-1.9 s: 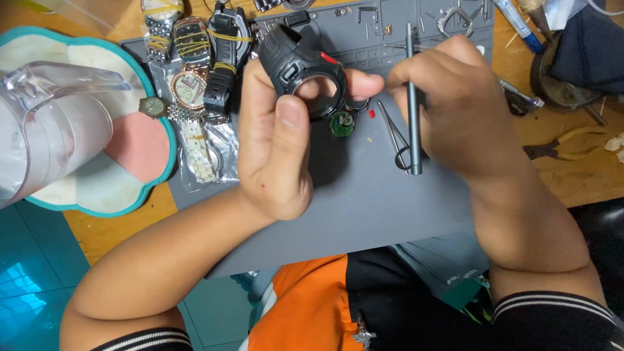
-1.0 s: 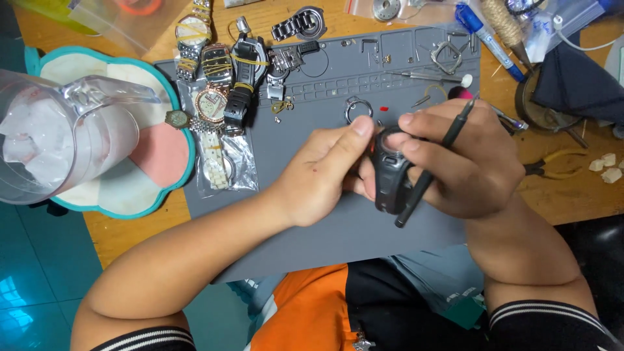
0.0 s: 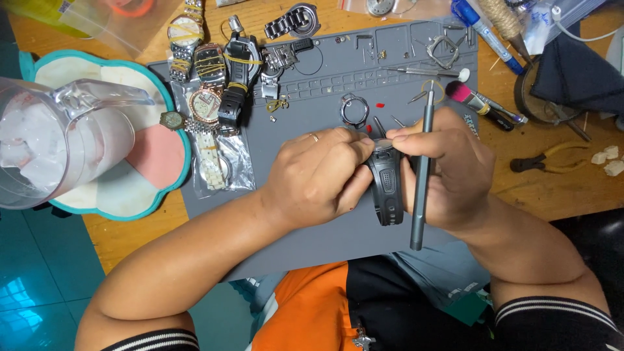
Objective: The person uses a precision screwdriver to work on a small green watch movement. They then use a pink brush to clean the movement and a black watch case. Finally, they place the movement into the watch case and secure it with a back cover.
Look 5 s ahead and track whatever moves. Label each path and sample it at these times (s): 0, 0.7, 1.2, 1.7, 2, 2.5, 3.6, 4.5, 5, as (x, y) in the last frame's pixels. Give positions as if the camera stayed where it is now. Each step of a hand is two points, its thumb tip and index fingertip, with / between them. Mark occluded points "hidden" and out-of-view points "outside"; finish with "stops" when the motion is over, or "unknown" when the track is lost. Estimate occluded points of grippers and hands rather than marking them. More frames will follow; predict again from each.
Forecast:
black watch case with strap: (384, 161) (411, 135) (345, 83) (304, 78) (314, 87) (322, 84) (322, 80) (352, 90) (343, 95)
dark gray precision screwdriver: (423, 168) (462, 149) (497, 119) (471, 135) (453, 105) (404, 111) stops
pink brush with black handle: (480, 105) (480, 105) (480, 105) (480, 105) (480, 105) (486, 100) (382, 94) (370, 135) (383, 136)
left hand: (366, 162)/(362, 152) (374, 142)/(371, 131) (333, 103)/(338, 92) (294, 94)/(296, 76) (302, 100)/(306, 87) (315, 100)/(318, 87) (336, 104)/(324, 54) (339, 122)/(339, 71) (341, 122)/(332, 65)
right hand: (395, 137)/(404, 144) (417, 132)/(431, 138) (429, 116)/(451, 110) (484, 131)/(450, 139) (470, 139)/(441, 132) (495, 113)/(488, 94) (466, 114)/(504, 87) (401, 158)/(421, 143) (415, 153)/(445, 136)

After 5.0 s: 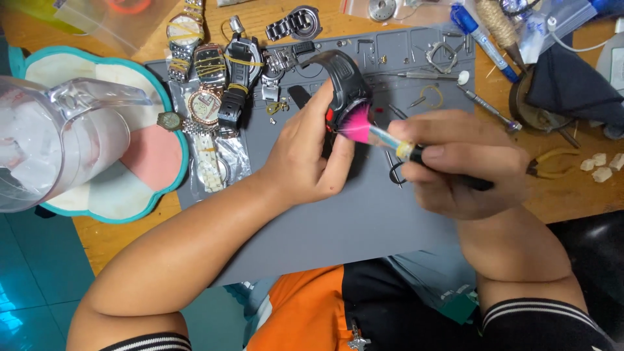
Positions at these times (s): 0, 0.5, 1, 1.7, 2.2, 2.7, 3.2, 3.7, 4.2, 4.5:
black watch case with strap: (349, 102) (346, 104) (345, 114) (341, 106) (335, 118) (346, 117) (341, 114) (357, 108) (357, 100) (362, 99)
pink brush with black handle: (409, 151) (426, 158) (469, 110) (462, 149) (456, 131) (404, 195) (457, 147) (441, 142) (393, 185) (416, 176)
left hand: (347, 129)/(339, 72) (347, 131)/(337, 80) (354, 135)/(347, 87) (347, 130)/(335, 76) (351, 137)/(338, 86) (355, 140)/(339, 85) (350, 135)/(338, 89) (357, 131)/(354, 89) (337, 123)/(344, 85) (351, 129)/(344, 87)
right hand: (423, 162)/(454, 147) (430, 164)/(457, 152) (456, 129)/(489, 121) (444, 157)/(469, 164) (453, 152)/(476, 151) (410, 181)/(429, 190) (441, 161)/(461, 171) (441, 156)/(462, 161) (405, 181)/(418, 189) (423, 161)/(447, 176)

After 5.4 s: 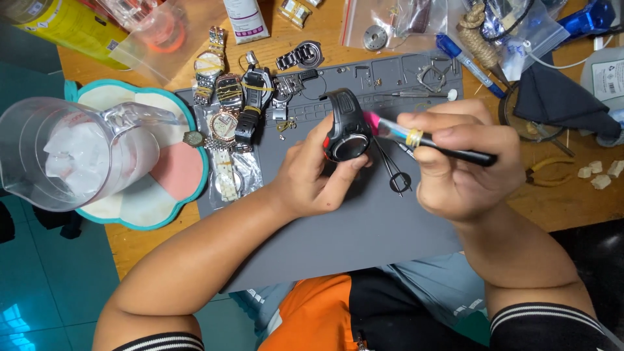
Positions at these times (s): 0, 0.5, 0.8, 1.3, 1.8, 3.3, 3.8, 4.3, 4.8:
black watch case with strap: (347, 138) (342, 126) (349, 131) (306, 126) (343, 115) (357, 128) (356, 127) (352, 121) (351, 121)
pink brush with black handle: (419, 139) (435, 140) (433, 140) (412, 140) (397, 140) (382, 153) (401, 134) (409, 115) (399, 123)
left hand: (356, 157)/(348, 115) (353, 152)/(333, 100) (358, 156)/(347, 105) (340, 133)/(306, 95) (322, 109)/(339, 83) (369, 151)/(362, 107) (372, 150)/(362, 104) (365, 139)/(358, 102) (369, 146)/(359, 99)
right hand: (429, 148)/(453, 139) (432, 156)/(456, 149) (429, 145)/(441, 154) (416, 148)/(437, 142) (400, 151)/(417, 137) (382, 161)/(393, 155) (389, 148)/(402, 141) (402, 127)/(413, 129) (399, 123)/(415, 120)

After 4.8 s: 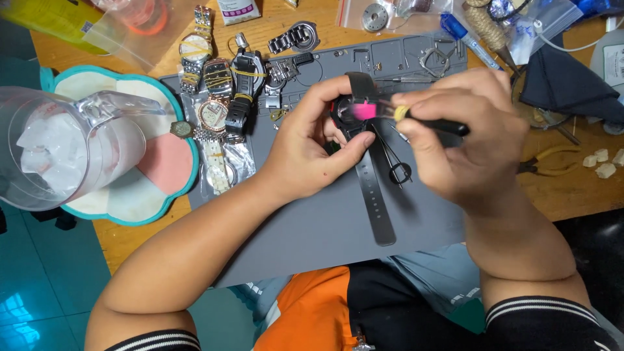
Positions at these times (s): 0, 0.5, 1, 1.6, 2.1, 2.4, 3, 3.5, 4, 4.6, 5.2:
black watch case with strap: (352, 112) (351, 111) (354, 117) (321, 99) (315, 87) (308, 92) (312, 97) (316, 99) (344, 115) (356, 120) (360, 120)
pink brush with black handle: (404, 114) (402, 113) (405, 127) (490, 94) (444, 107) (439, 115) (427, 85) stops
black ring-shaped dial plate: (400, 173) (400, 173) (400, 173) (400, 173) (400, 173) (400, 173) (399, 173) (392, 126) (383, 116) (377, 117) (371, 117)
left hand: (371, 139)/(360, 89) (368, 137)/(357, 87) (370, 138)/(362, 92) (335, 109)/(324, 73) (334, 105)/(307, 57) (320, 108)/(302, 66) (318, 116)/(306, 73) (322, 114)/(312, 74) (354, 135)/(342, 90) (370, 155)/(353, 87) (374, 157)/(358, 88)
right hand: (404, 116)/(423, 112) (404, 118)/(423, 111) (404, 126)/(420, 121) (471, 80)/(482, 57) (437, 115)/(432, 89) (426, 128)/(422, 104) (397, 195)/(424, 175) (390, 145)/(392, 116) (384, 127)/(390, 88) (371, 127)/(390, 127) (372, 130)/(375, 129)

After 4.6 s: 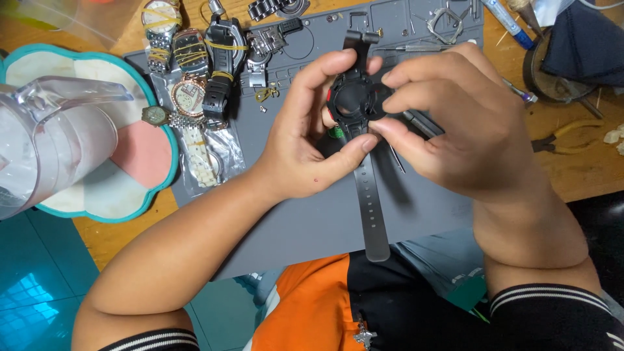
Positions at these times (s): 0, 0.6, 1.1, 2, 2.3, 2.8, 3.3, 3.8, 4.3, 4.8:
black ring-shaped dial plate: (378, 100) (371, 101) (363, 100) (359, 73) (360, 74) (362, 75) (364, 69) (364, 70) (360, 73) (359, 79)
left hand: (370, 142)/(349, 60) (375, 145)/(355, 61) (378, 157)/(351, 61) (379, 171)/(346, 56) (380, 173)/(349, 62) (383, 174)/(347, 64) (384, 176)/(354, 66) (382, 174)/(353, 61) (373, 169)/(350, 53) (376, 165)/(351, 51)
right hand: (371, 109)/(394, 108) (373, 112)/(376, 111) (377, 108)/(375, 119) (379, 118)/(376, 111) (380, 122)/(375, 111) (384, 119)/(377, 112) (382, 112)/(375, 108) (378, 109)/(365, 97) (371, 133)/(364, 95) (402, 94)/(380, 88)

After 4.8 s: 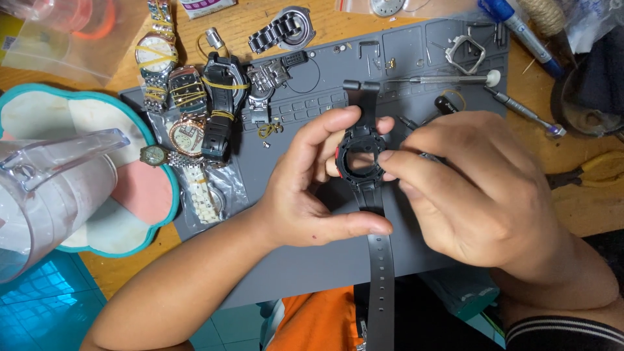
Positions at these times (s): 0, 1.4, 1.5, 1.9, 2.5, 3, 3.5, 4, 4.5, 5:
black watch case with strap: (362, 159) (280, 116) (278, 117) (305, 134) (344, 159) (343, 158) (345, 158) (345, 158) (352, 163) (358, 168)
black ring-shaped dial plate: (362, 159) (280, 115) (278, 116) (305, 132) (344, 158) (343, 157) (345, 157) (345, 157) (351, 161) hidden
small green watch movement: hidden (342, 169) (341, 170) (404, 146) (418, 154) (422, 154) (411, 152) (408, 139) (375, 168) (370, 165)
left hand: (380, 233)/(354, 116) (291, 153)/(250, 71) (291, 152)/(248, 73) (320, 171)/(279, 83) (370, 208)/(335, 119) (369, 209)/(334, 117) (370, 205)/(334, 117) (371, 206)/(336, 121) (378, 214)/(347, 123) (383, 217)/(360, 125)
right hand: (410, 172)/(386, 160) (346, 178)/(337, 156) (345, 177)/(335, 155) (415, 169)/(391, 116) (441, 174)/(403, 115) (457, 167)/(398, 131) (445, 155)/(435, 98) (399, 174)/(401, 115) (371, 191)/(380, 146) (365, 180)/(376, 141)

